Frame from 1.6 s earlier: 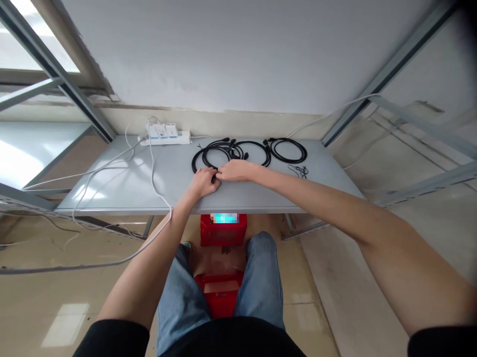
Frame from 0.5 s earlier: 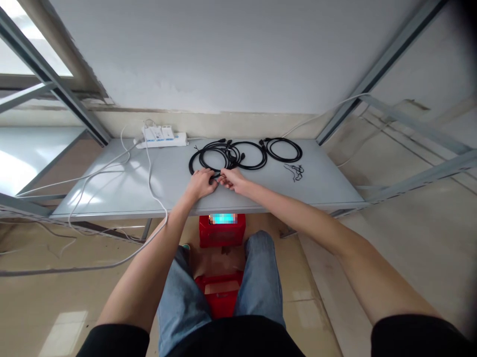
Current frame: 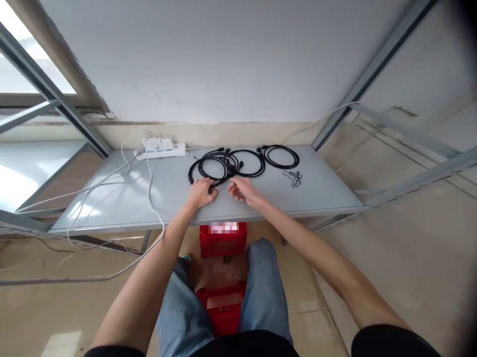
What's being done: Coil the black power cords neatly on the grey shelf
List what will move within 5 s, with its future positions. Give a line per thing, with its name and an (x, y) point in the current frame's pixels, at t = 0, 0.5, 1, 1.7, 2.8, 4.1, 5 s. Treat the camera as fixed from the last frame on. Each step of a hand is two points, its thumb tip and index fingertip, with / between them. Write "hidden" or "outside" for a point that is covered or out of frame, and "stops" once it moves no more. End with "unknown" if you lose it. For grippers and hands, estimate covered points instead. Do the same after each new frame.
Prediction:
coiled black power cord: (211, 172) (212, 170) (204, 173) (168, 174) (162, 175) stops
left hand: (214, 190)/(214, 191) (218, 187)/(214, 190) (216, 185)/(212, 189) (189, 173)/(186, 173) (222, 188)/(224, 189) (219, 184)/(215, 190) (217, 185)/(215, 189)
right hand: (232, 180)/(230, 190) (241, 186)/(241, 190) (242, 185)/(242, 188) (242, 186)/(242, 189) (240, 187)/(230, 178) (236, 185)/(226, 175) (221, 189)/(220, 188)

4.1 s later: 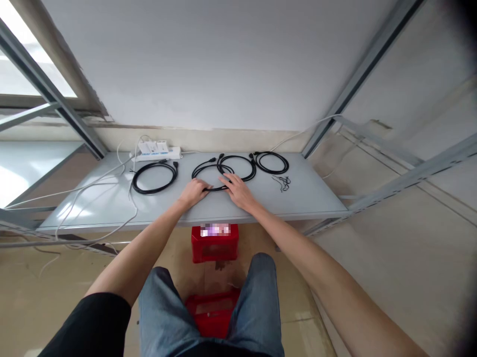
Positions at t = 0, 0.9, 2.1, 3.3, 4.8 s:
black twist tie: hidden hidden hidden (274, 182) (261, 184)
right hand: (227, 188)/(218, 179) (213, 192)/(211, 191) (212, 189)/(214, 187) (281, 184)/(280, 184) (268, 184)/(264, 187)

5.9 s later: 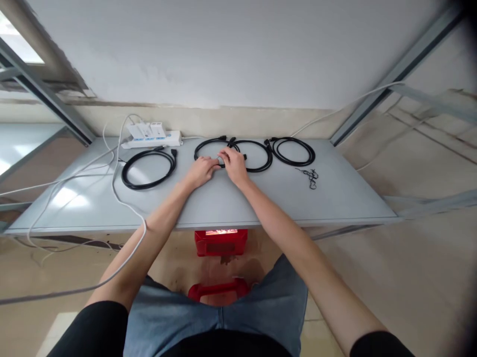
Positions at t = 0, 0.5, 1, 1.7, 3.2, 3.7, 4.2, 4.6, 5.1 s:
right hand: (219, 152)/(218, 158) (220, 158)/(221, 165) (221, 159)/(221, 165) (222, 158)/(221, 162) (215, 161)/(215, 160) (214, 165)/(214, 161) (213, 165)/(215, 158) (215, 161)/(217, 162) (215, 160)/(215, 164)

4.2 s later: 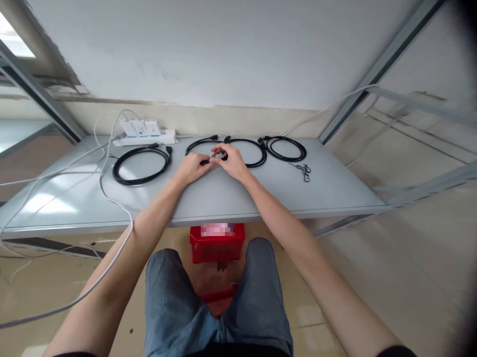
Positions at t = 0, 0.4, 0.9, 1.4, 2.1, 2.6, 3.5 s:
left hand: (215, 161)/(207, 169) (217, 162)/(211, 164) (216, 161)/(213, 163) (214, 159)/(214, 162) (216, 164)/(215, 162) (215, 163)/(215, 162) (214, 162)/(211, 168)
right hand: (209, 160)/(210, 152) (211, 155)/(212, 157) (210, 154)/(211, 157) (211, 150)/(211, 153) (212, 154)/(211, 157) (216, 154)/(212, 157) (211, 156)/(211, 157)

